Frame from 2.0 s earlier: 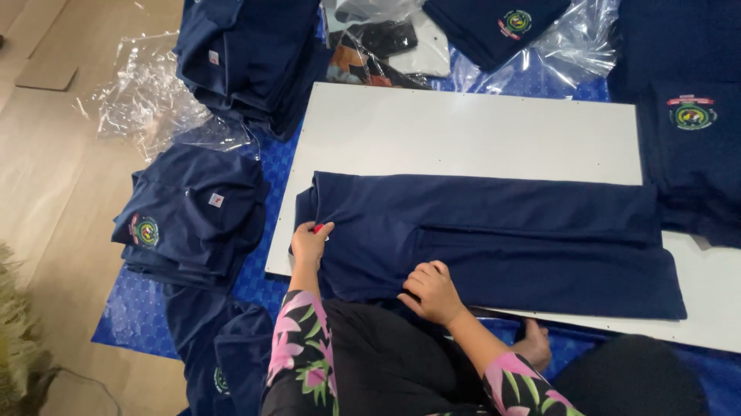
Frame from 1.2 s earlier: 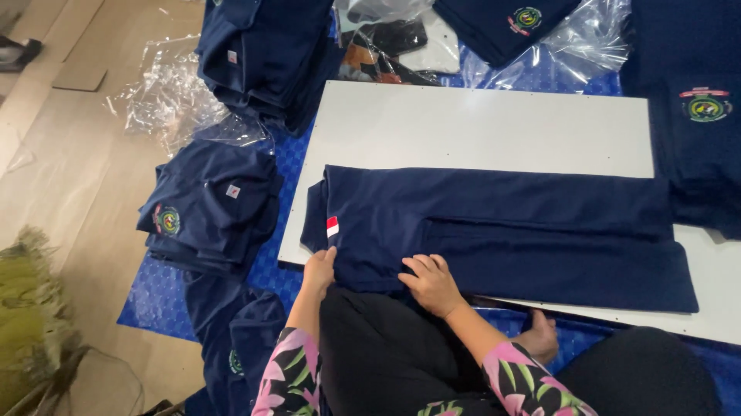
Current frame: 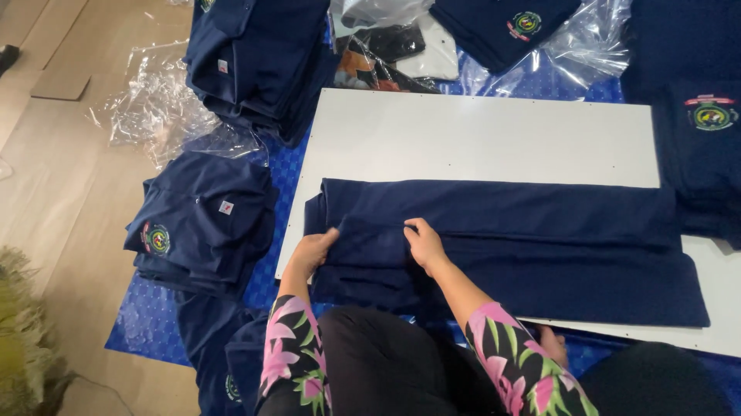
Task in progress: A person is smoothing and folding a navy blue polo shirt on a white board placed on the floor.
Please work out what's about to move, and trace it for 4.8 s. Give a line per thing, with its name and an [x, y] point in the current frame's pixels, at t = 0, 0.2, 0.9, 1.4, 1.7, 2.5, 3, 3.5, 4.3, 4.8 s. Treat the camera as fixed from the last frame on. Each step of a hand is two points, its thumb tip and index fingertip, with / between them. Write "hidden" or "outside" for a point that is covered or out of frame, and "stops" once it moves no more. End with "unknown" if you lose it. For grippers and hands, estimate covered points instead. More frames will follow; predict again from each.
navy blue polo shirt: [498, 248] [500, 250] [498, 245] [475, 239] [479, 241] [482, 229] [485, 227] [481, 226] [459, 242] [495, 240]
left hand: [333, 230]/[336, 241] [337, 233]/[338, 234] [379, 224]/[359, 202] [359, 219]/[336, 199] [401, 224]/[393, 200] [415, 226]/[396, 203] [414, 227]/[395, 204] [387, 213]/[370, 194] [371, 218]/[363, 201] [524, 223]/[519, 208]
right hand: [404, 229]/[405, 222] [399, 233]/[408, 222] [553, 231]/[578, 214] [607, 239]/[611, 222] [670, 238]/[670, 235] [650, 201]/[652, 216] [654, 189]/[652, 208] [644, 182]/[660, 191] [682, 206]/[682, 195] [655, 284]/[678, 269]

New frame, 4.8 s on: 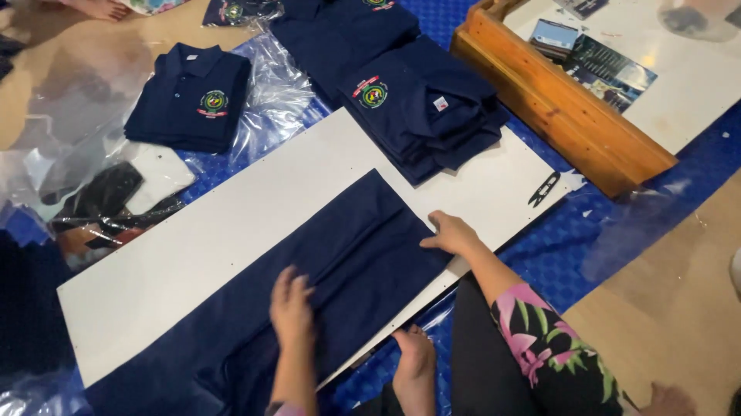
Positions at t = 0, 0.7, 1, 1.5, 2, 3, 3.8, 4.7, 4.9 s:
navy blue polo shirt: [289, 312] [260, 336] [253, 345] [254, 350] [241, 366] [252, 346] [295, 298] [294, 307] [300, 306]
left hand: [298, 281]/[289, 269] [342, 241]/[338, 240] [331, 269]/[321, 263] [325, 285]/[317, 277] [371, 261]/[334, 256] [211, 392]/[202, 379] [227, 380]/[244, 381] [230, 379]/[219, 380] [258, 370]/[249, 369]
right hand: [422, 242]/[431, 216] [376, 282]/[360, 243] [360, 277]/[353, 258] [368, 287]/[361, 246] [362, 325]/[364, 301] [311, 396]/[321, 374] [358, 323]/[373, 309] [353, 343]/[371, 332] [352, 335]/[365, 321]

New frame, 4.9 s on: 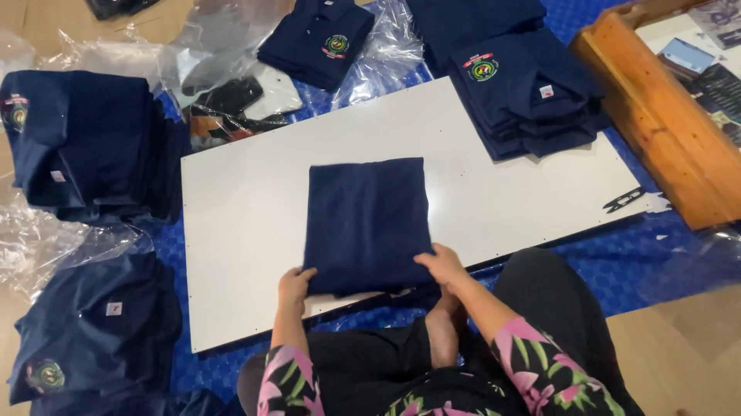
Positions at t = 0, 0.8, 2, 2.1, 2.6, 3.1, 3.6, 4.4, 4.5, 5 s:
navy blue polo shirt: [367, 226] [377, 253] [367, 227] [368, 228] [368, 233] [369, 239] [364, 233] [359, 228] stops
left hand: [316, 268]/[308, 267] [288, 277]/[286, 265] [329, 283]/[323, 286] [328, 283]/[325, 286] [330, 287]/[326, 293] [308, 241]/[309, 246] [297, 226]/[296, 232] [287, 196]/[284, 197] [289, 189]/[283, 190] [289, 186]/[283, 188]
right hand: [408, 257]/[419, 254] [454, 216]/[445, 205] [425, 237]/[433, 233] [426, 233]/[434, 234] [429, 240]/[438, 240] [410, 200]/[419, 211] [399, 188]/[411, 198] [391, 156]/[398, 163] [379, 157]/[394, 162] [388, 155]/[397, 151]

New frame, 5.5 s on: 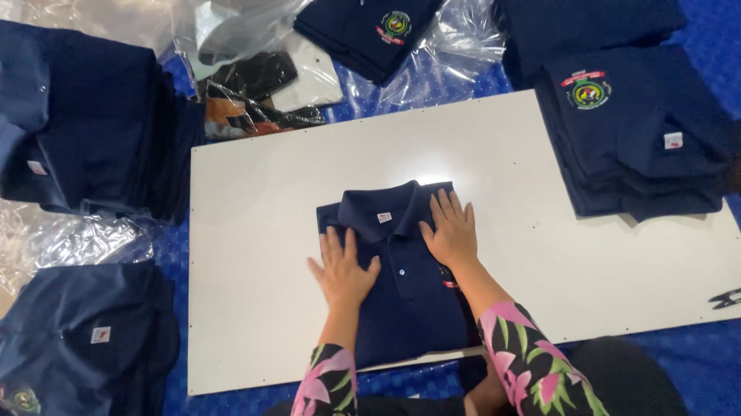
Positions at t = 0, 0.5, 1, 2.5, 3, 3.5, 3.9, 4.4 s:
navy blue polo shirt: [399, 274] [402, 277] [405, 281] [393, 290] [414, 297] [433, 286] [449, 290] [411, 304]
left hand: [376, 260]/[347, 231] [389, 293]/[375, 264] [396, 325]/[368, 297] [331, 350]/[316, 338] [339, 312]/[335, 297] [350, 288]/[315, 272] [370, 306]/[344, 294] [322, 321]/[322, 308]
right hand: [421, 221]/[433, 199] [418, 280]/[429, 243] [440, 315]/[457, 278] [456, 334]/[462, 323] [490, 310]/[525, 292] [489, 304]/[518, 293] [486, 307]/[515, 295] [455, 319]/[452, 293]

